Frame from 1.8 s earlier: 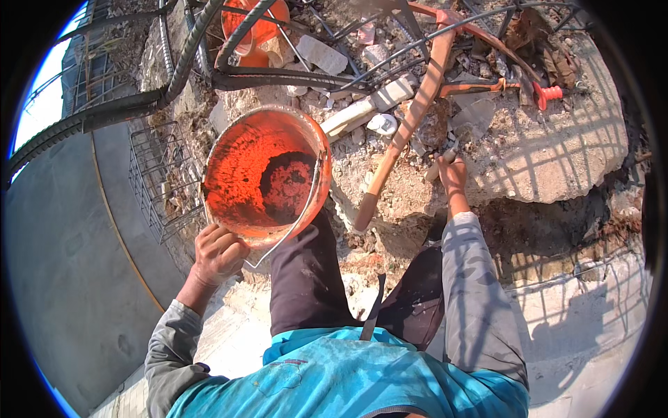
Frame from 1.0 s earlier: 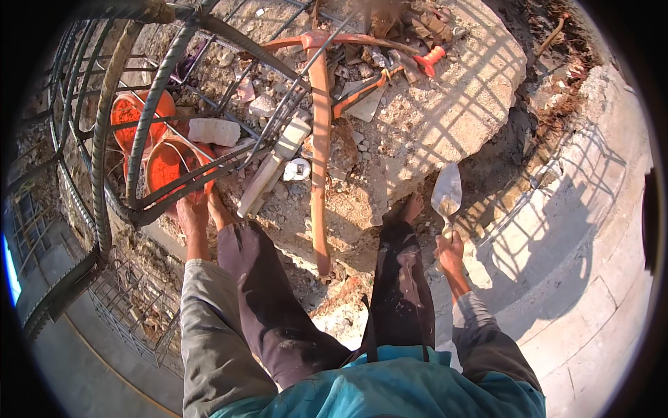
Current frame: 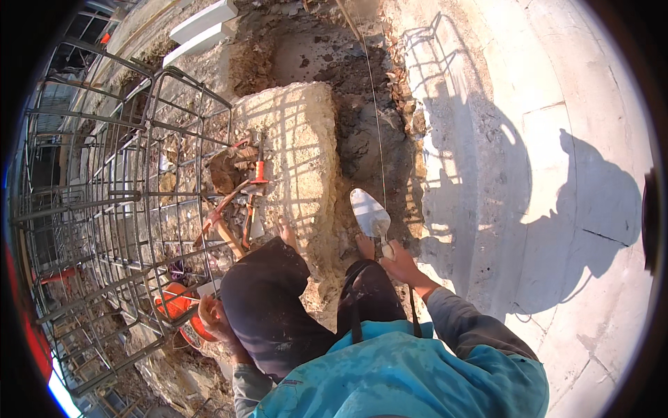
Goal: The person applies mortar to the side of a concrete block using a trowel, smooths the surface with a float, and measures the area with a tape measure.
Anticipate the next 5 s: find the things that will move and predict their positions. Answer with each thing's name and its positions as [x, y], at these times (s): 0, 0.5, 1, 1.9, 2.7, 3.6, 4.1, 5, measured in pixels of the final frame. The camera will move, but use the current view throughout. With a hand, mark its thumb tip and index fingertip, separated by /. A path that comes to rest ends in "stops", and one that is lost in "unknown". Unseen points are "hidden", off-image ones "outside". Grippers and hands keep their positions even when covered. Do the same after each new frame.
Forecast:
steel trowel with wooden handle: [373, 222] [361, 199] [365, 169] [377, 150] [386, 119] [386, 134] [349, 138] [368, 113]
left hand: [214, 303]/[204, 296] [279, 133]/[273, 118] [286, 96]/[277, 85] [291, 95]/[280, 86] [282, 99]/[272, 90] [286, 101]/[275, 92] stops
right hand: [383, 259]/[388, 246] [347, 220]/[359, 217] [351, 177]/[360, 177] [357, 158]/[367, 163] [378, 122]/[381, 127] [379, 147]/[386, 149] [349, 145]/[353, 147] [363, 120]/[369, 125]

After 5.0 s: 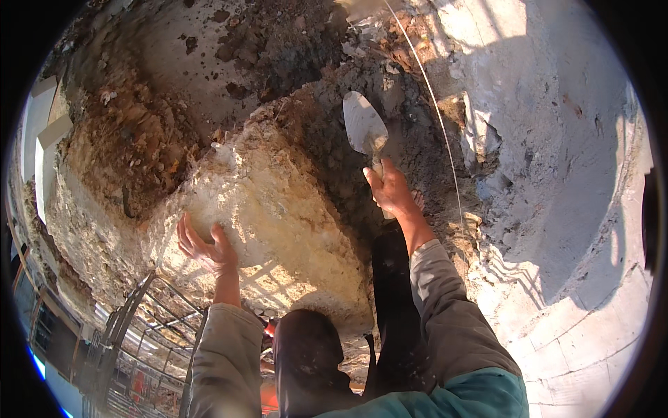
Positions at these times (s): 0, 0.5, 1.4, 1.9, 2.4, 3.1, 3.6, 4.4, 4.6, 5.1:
steel trowel with wooden handle: [368, 136] [389, 96] [396, 76] [402, 157] [425, 186] [365, 186] [402, 108] [336, 116] [399, 86] [401, 129]
right hand: [370, 165]/[378, 161] [396, 116]/[403, 122] [404, 129]/[406, 108] [403, 193]/[413, 178] [397, 212]/[406, 203] [357, 202]/[362, 198] [408, 143]/[410, 132] [354, 138]/[364, 133] [406, 111]/[416, 107] [409, 168]/[413, 152]

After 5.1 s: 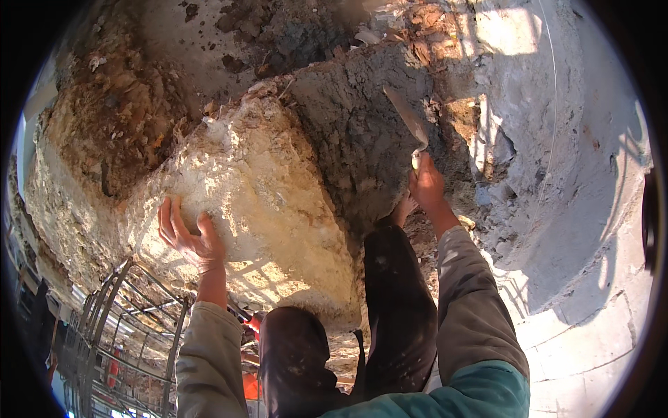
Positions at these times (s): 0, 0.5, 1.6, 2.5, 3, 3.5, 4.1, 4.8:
steel trowel with wooden handle: [412, 125] [431, 94] [399, 181] [352, 147] [388, 205] [416, 219] [370, 216] [388, 185]
left hand: [201, 211]/[177, 197] [201, 207]/[180, 193] [198, 204]/[177, 190] [199, 206]/[177, 194] [202, 200]/[179, 189] [187, 192]/[164, 195] [181, 193]/[160, 197] [176, 195]/[155, 199]
right hand: [414, 166]/[421, 151] [423, 152]/[432, 138] [399, 216]/[407, 200] [369, 187]/[370, 176] [400, 241]/[403, 224] [395, 228]/[390, 230] [375, 236]/[369, 244] [384, 204]/[371, 208]

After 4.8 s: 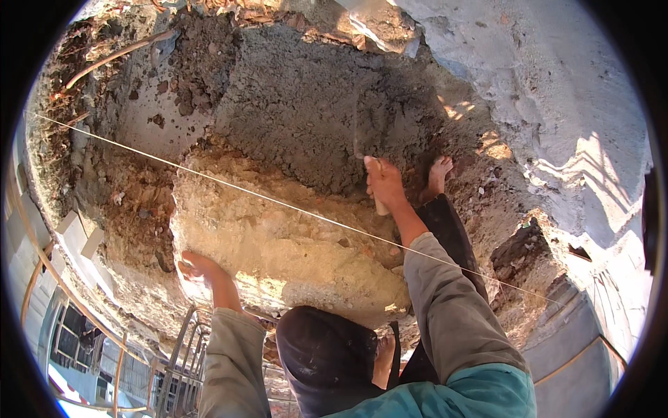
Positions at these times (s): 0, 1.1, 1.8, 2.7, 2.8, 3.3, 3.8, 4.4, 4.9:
steel trowel with wooden handle: [361, 136] [329, 92] [291, 92] [296, 144] [323, 160] [340, 172] [326, 147] [387, 105] [362, 70]
left hand: [184, 251]/[181, 260] [188, 251]/[187, 257] [195, 246]/[190, 255] [198, 245]/[189, 254] [198, 246]/[189, 256] [196, 241]/[189, 251] [194, 242]/[186, 253] stops
right hand: [364, 158]/[366, 168] [329, 121]/[340, 118] [313, 104]/[323, 97] [329, 149]/[328, 140] [358, 164]/[356, 155] [366, 176]/[372, 167] [364, 165]/[367, 152] [396, 130]/[406, 123] [372, 91]/[385, 92]

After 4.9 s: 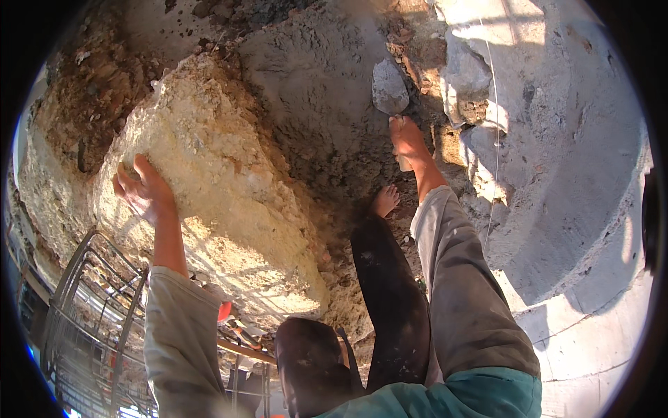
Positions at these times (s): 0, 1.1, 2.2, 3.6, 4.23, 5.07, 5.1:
steel trowel with wooden handle: [391, 96] [309, 118] [328, 187] [321, 242] [218, 283] stops
left hand: [136, 158]/[118, 166] [141, 150]/[120, 162] [135, 144]/[114, 156] [153, 153]/[126, 167] [264, 346]/[259, 350] [275, 344]/[263, 346] [271, 342]/[258, 345]
right hand: [388, 117]/[393, 123] [329, 131]/[346, 138] [345, 199]/[351, 201] [345, 272]/[350, 270] [325, 274]/[325, 254] [367, 282]/[371, 261] [372, 284]/[375, 263]

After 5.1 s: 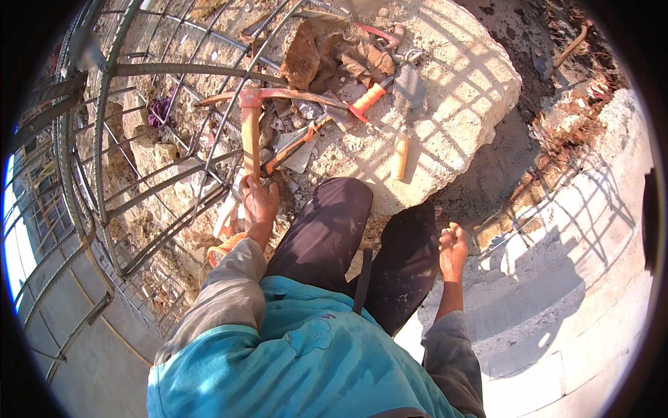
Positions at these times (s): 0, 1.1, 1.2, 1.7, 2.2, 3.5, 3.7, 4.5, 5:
long wooden float: [229, 212] [229, 212] [229, 212] [229, 212] [229, 212] [207, 224] [193, 252] [484, 203] [481, 132]
orange bucket of mortar: [225, 252] [225, 252] [225, 252] [225, 252] [232, 270] [228, 266] [228, 266] hidden hidden
left hand: [274, 186]/[259, 173] [122, 284]/[116, 291] [101, 311]/[99, 316] [254, 321]/[256, 322] [236, 272]/[229, 266] [199, 237]/[193, 227] [181, 270]/[174, 259] [485, 148]/[494, 128] [470, 90]/[468, 56]
right hand: [444, 233]/[449, 226] [520, 339]/[531, 336] [523, 342]/[532, 338] [539, 296]/[543, 285] [503, 321]/[506, 311] [428, 327]/[431, 320] [396, 307]/[401, 296] [453, 227]/[460, 226] [475, 144]/[477, 145]

